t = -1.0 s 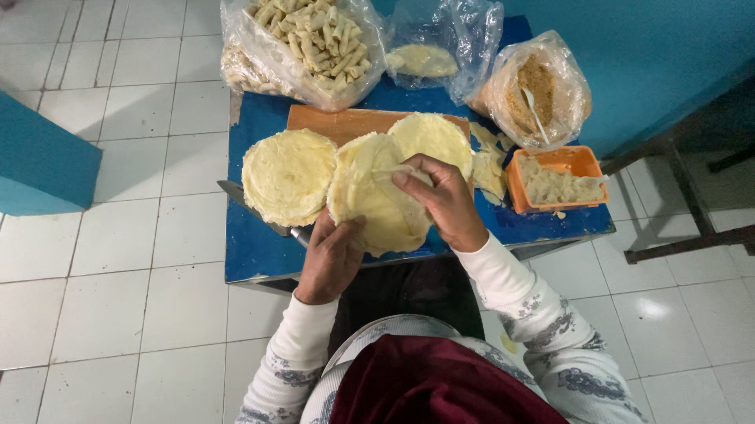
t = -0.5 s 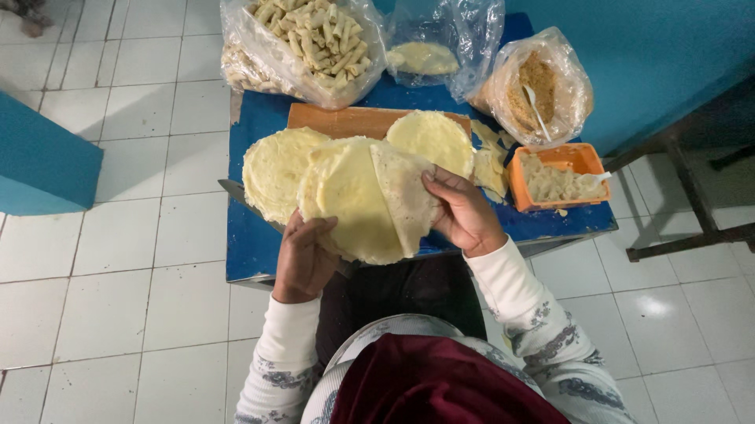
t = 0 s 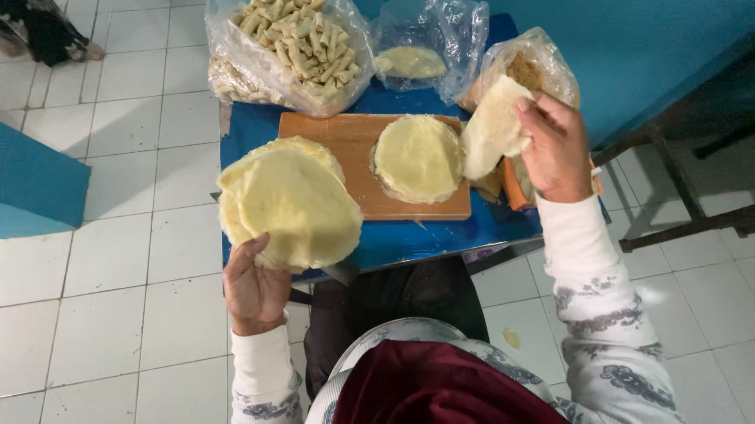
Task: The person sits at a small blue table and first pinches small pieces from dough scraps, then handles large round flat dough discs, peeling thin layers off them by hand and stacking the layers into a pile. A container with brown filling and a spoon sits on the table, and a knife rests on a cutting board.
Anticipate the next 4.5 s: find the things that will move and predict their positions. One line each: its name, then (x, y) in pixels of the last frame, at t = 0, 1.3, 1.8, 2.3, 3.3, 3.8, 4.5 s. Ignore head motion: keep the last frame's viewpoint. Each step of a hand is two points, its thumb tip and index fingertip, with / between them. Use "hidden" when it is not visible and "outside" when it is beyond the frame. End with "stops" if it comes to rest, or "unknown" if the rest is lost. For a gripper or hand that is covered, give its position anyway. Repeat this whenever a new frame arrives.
stack of round dough discs: (293, 206) (339, 158) (347, 168) (347, 173) (275, 181) (264, 151) (243, 86)
thin round dough sheet: (493, 124) (414, 124) (414, 124) (414, 124) (414, 124) hidden hidden
thin round dough sheet: hidden (340, 142) (363, 151) (369, 152) (466, 67) (402, 106) (360, 65)
left hand: (258, 238)/(261, 204) (312, 179)/(339, 151) (343, 190)/(342, 162) (337, 179)/(347, 160) (212, 195)/(235, 166) (197, 167)/(222, 137) (200, 114)/(242, 79)
right hand: (517, 108)/(503, 105) (361, 181)/(360, 178) (386, 159)/(382, 165) (368, 169)/(367, 156) (468, 88)/(458, 77) (408, 153)/(393, 128) (272, 144)/(276, 110)

